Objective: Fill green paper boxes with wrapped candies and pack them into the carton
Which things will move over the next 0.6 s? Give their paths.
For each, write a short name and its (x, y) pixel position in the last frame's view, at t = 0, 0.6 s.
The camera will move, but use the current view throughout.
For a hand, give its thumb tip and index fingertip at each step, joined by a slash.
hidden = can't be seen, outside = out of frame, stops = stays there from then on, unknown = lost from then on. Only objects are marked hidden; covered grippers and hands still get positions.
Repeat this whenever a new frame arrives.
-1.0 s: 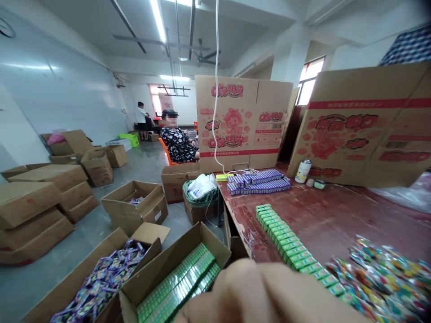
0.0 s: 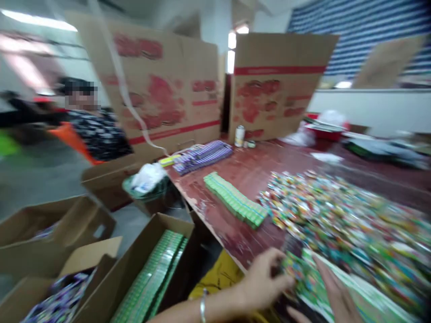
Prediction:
right hand: (291, 286)/(308, 253) (299, 305)/(304, 264)

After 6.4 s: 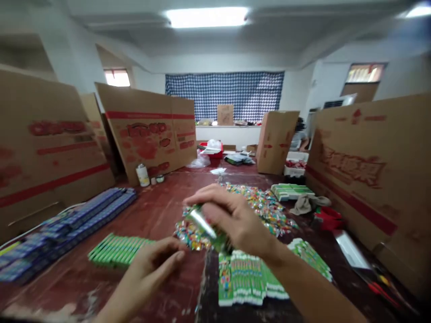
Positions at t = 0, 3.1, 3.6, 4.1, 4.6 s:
green paper candy box: (207, 227) (201, 266) (198, 267) (197, 288) (207, 256)
left hand: (191, 260)/(192, 259) (210, 273)/(205, 250) (197, 260)/(196, 251) (191, 278)/(192, 265) (182, 265)/(183, 261)

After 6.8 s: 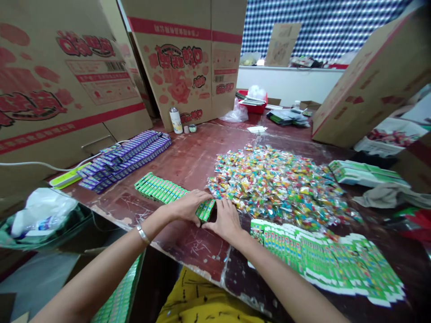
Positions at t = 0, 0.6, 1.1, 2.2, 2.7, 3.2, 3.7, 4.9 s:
green paper candy box: hidden (258, 240) (258, 242) (247, 261) (246, 254) (242, 269) (239, 272) (225, 244)
left hand: (202, 226)/(216, 200) (205, 228)/(214, 191) (266, 322)/(270, 269) (252, 265)/(258, 256) (242, 257)/(235, 229) (240, 264)/(235, 246) (238, 264)/(233, 239) (224, 249)/(219, 233)
right hand: (203, 224)/(215, 205) (213, 227)/(224, 198) (262, 227)/(258, 221) (260, 260)/(261, 254) (250, 248)/(253, 228) (249, 248)/(249, 246) (240, 244)/(244, 245) (251, 207)/(249, 208)

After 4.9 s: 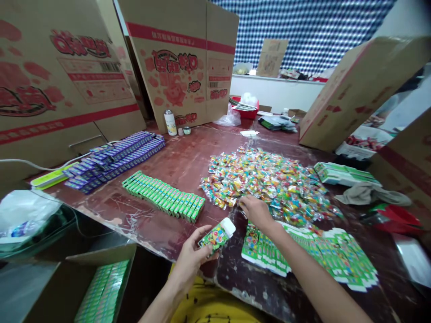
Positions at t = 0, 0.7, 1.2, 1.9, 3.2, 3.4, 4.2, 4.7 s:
green paper candy box: (217, 238) (235, 239) (236, 238) (234, 249) (218, 241) (210, 215) (203, 211) (203, 211)
colorful wrapped candy: (240, 203) (241, 215) (237, 219) hidden hidden hidden hidden hidden
left hand: (216, 243)/(211, 229) (237, 249)/(235, 240) (240, 253)/(235, 240) (234, 247)/(229, 228) (219, 237)/(214, 225) (205, 230)/(198, 220) (260, 287)/(259, 260) (253, 254)/(246, 225)
right hand: (242, 205)/(241, 206) (248, 215)/(245, 217) (245, 221)/(242, 224) (240, 239)/(235, 231) (224, 260)/(216, 225) (209, 232)/(214, 206) (254, 225)/(254, 218) (258, 222)/(255, 224)

